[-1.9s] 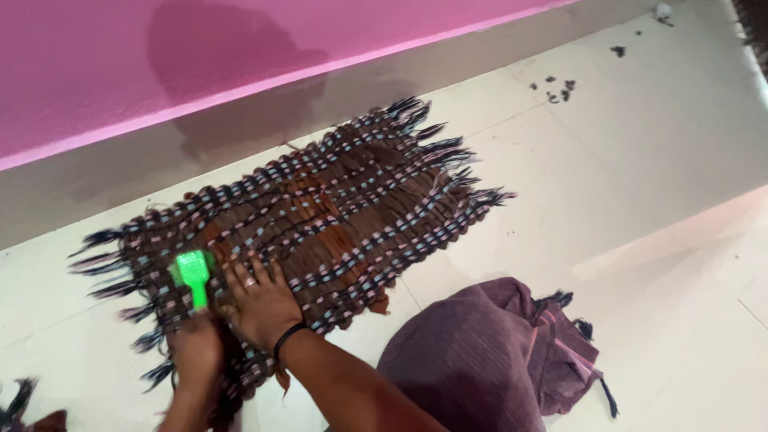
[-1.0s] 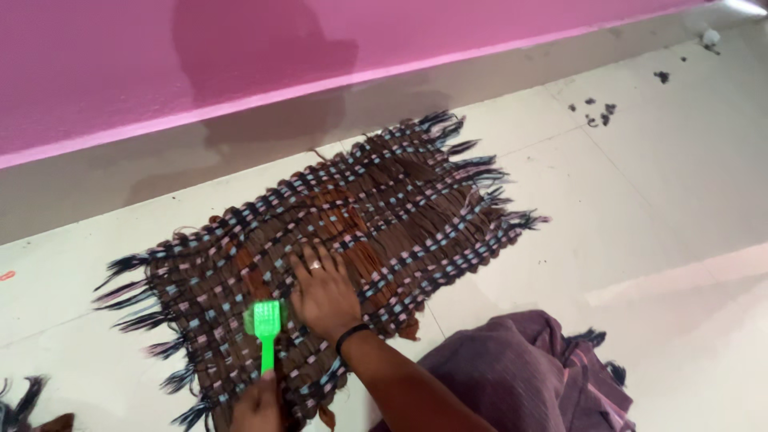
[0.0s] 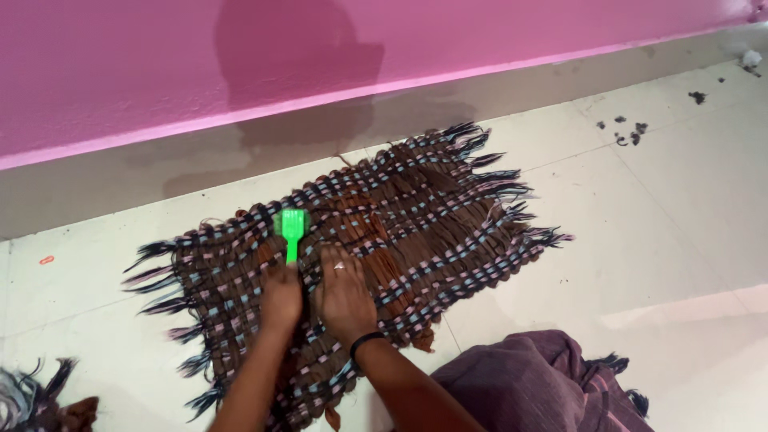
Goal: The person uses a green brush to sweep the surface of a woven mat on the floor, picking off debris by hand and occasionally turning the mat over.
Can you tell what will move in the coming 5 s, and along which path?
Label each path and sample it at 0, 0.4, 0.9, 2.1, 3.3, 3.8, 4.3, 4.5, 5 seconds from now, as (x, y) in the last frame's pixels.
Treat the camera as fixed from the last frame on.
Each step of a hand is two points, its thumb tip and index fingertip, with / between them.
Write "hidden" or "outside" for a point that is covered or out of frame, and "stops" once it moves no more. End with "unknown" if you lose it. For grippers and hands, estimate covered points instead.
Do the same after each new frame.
green plastic brush: (292, 248) (268, 330) (325, 267) (328, 351) (395, 310) (299, 324) (324, 356) (379, 327) (382, 279)
left hand: (289, 263)/(298, 281) (270, 360)/(281, 376) (296, 362)/(281, 330) (301, 397)/(247, 316) (324, 379)/(285, 306) (290, 389)/(250, 334) (274, 410)/(253, 333) (265, 415)/(242, 337) (301, 381)/(274, 331)
right hand: (322, 284)/(327, 248) (322, 270)/(326, 256) (330, 268)/(320, 281) (342, 367)/(331, 384) (415, 318)/(420, 333) (314, 327)/(318, 316) (347, 353)/(344, 336) (397, 324)/(390, 311) (397, 277)/(397, 275)

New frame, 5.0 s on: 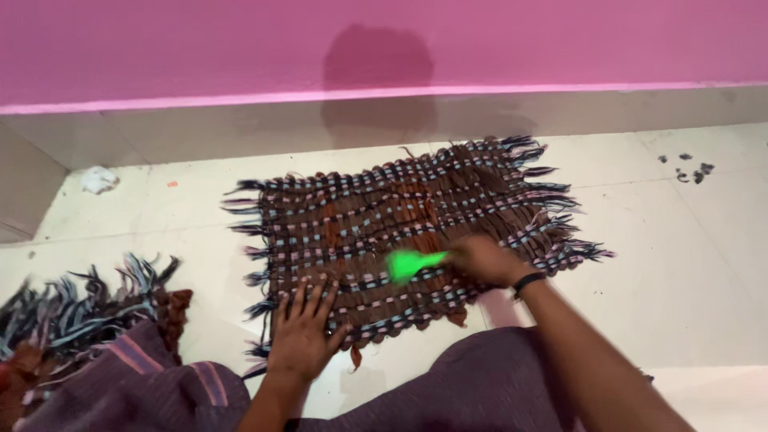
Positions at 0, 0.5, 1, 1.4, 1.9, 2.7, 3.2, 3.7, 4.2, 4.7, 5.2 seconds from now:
green plastic brush: (431, 258) (405, 237) (415, 225) (379, 245) (380, 195) (420, 200) (453, 220) (479, 236) (461, 281) (512, 268) (433, 196)
left hand: (348, 326)/(333, 280) (349, 286)/(322, 247) (346, 289)/(324, 246) (347, 287)/(324, 245) (395, 262)/(378, 221) (378, 255)/(372, 229) (359, 244)/(357, 230) (348, 253)/(354, 232) (345, 277)/(347, 248) (418, 265)/(414, 234) (414, 266)/(401, 232)
right hand: (446, 258)/(445, 258) (420, 245)/(419, 240) (434, 235)/(431, 234) (408, 248)/(406, 240) (396, 212)/(397, 207) (442, 206)/(439, 201) (476, 226)/(472, 226) (505, 241)/(500, 241) (489, 279)/(475, 270) (546, 278)/(532, 263) (451, 212)/(449, 211)

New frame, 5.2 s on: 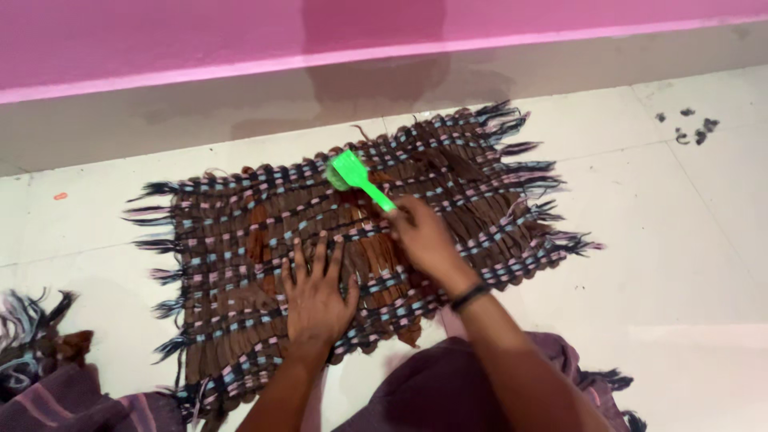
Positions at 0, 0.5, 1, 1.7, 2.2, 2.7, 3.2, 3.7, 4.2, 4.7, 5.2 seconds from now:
green plastic brush: (373, 193) (376, 299) (364, 320) (353, 348) (375, 209) (388, 248) (406, 212) (416, 192) (487, 281) (406, 175) (431, 182)
left hand: (352, 276)/(337, 237) (346, 275)/(333, 239) (321, 307)/(314, 271) (314, 304)/(308, 268) (316, 301)/(308, 269) (346, 309)/(330, 264) (389, 297)/(359, 247) (390, 303)/(351, 251) (395, 295)/(361, 245) (394, 266)/(375, 225) (390, 262)/(373, 221)
right hand: (393, 212)/(393, 208) (384, 322)/(369, 324) (362, 342)/(350, 354) (353, 353)/(340, 369) (380, 223)/(368, 233) (404, 277)/(387, 292) (420, 233)/(412, 250) (440, 213)/(426, 232) (521, 297)/(516, 318) (418, 192)/(413, 210) (457, 209)/(445, 227)

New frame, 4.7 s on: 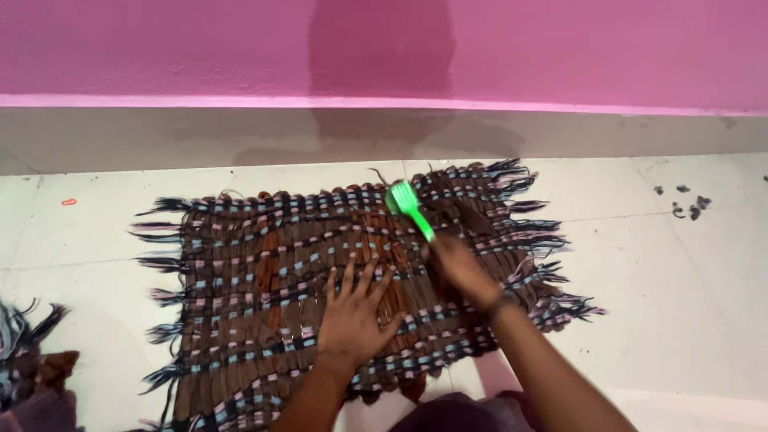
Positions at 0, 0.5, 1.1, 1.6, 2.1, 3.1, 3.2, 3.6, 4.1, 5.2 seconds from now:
green plastic brush: (421, 222) (448, 234) (486, 306) (457, 266) (472, 222) (475, 218) (487, 264) (516, 218) (535, 344) (502, 179)
left hand: (404, 314)/(387, 269) (401, 309)/(386, 265) (405, 306)/(388, 264) (432, 286)/(410, 238) (430, 311)/(408, 244) (462, 276)/(432, 214) (461, 275)/(431, 215) (460, 285)/(452, 210) (465, 286)/(449, 209) (463, 290)/(470, 221)
right hand: (431, 240)/(425, 257) (471, 263)/(457, 279) (520, 332)/(515, 357) (477, 295)/(472, 309) (491, 244)/(484, 270) (490, 237)/(488, 246) (507, 295)/(502, 292) (539, 247)/(531, 261) (555, 371)/(541, 384) (515, 196)/(512, 206)

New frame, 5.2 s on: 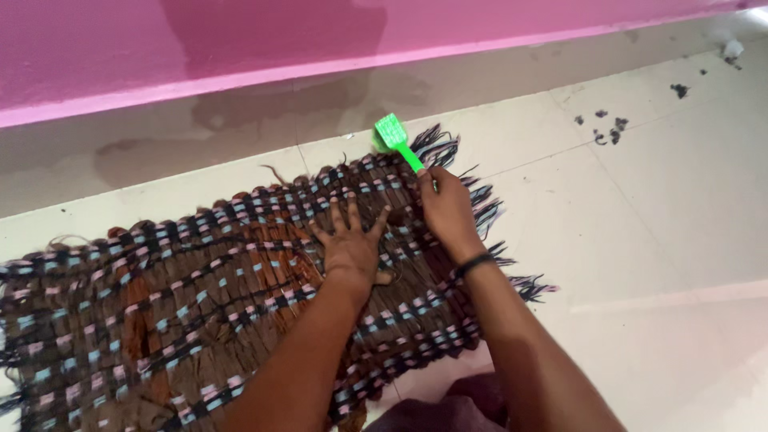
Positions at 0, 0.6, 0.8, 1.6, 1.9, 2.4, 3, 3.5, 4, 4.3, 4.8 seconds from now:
green plastic brush: (408, 155) (453, 199) (413, 199) (461, 215) (444, 187) (447, 166) (570, 160) (517, 151) (503, 174) (476, 181) (519, 202)
left hand: (391, 286)/(386, 208) (394, 286)/(387, 207) (395, 287)/(387, 209) (407, 302)/(394, 251) (431, 263)/(407, 219) (425, 259)/(399, 214) (423, 257)/(398, 215) (423, 263)/(396, 220) (418, 259)/(392, 213) stops
right hand: (424, 173)/(427, 182) (474, 231)/(465, 248) (428, 215)/(427, 228) (478, 245)/(473, 248) (456, 200)/(460, 196) (455, 171)/(465, 173) (573, 176)/(561, 189) (515, 163)/(518, 174) (509, 188)/(506, 195) (484, 188)/(489, 200) (524, 214)/(520, 225)

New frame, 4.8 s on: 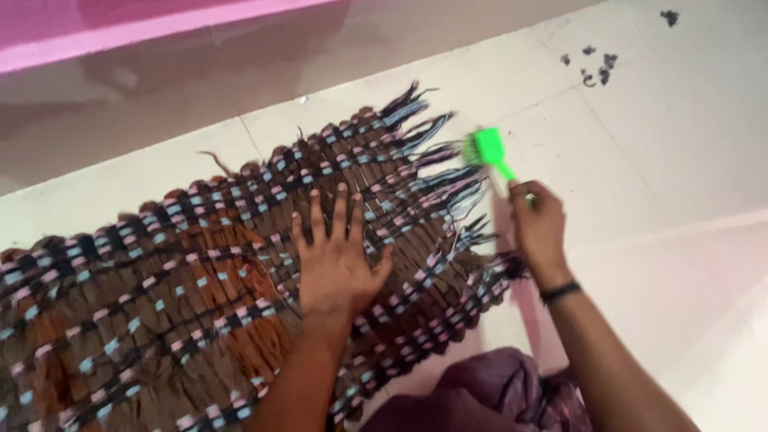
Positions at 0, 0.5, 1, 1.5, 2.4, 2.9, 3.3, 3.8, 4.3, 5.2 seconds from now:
green plastic brush: (504, 169) (439, 211) (481, 229) (450, 246) (468, 282) (506, 264) (500, 268) (559, 271) (553, 268) (578, 260)
left hand: (392, 246)/(357, 194) (391, 247)/(356, 198) (388, 243)/(352, 195) (427, 313)/(385, 249) (422, 310)/(376, 247) (421, 311)/(376, 243) (420, 311)/(374, 245) (419, 306)/(374, 244) (416, 304)/(373, 242) (413, 303)/(372, 239)
right hand: (511, 183)/(507, 195) (466, 226)/(470, 223) (500, 247)/(507, 253) (466, 264)/(476, 262) (479, 300)/(491, 299) (522, 280)/(527, 288) (515, 283)/(514, 286) (565, 282)/(571, 298) (555, 285)/(563, 307) (585, 275)/(586, 295)

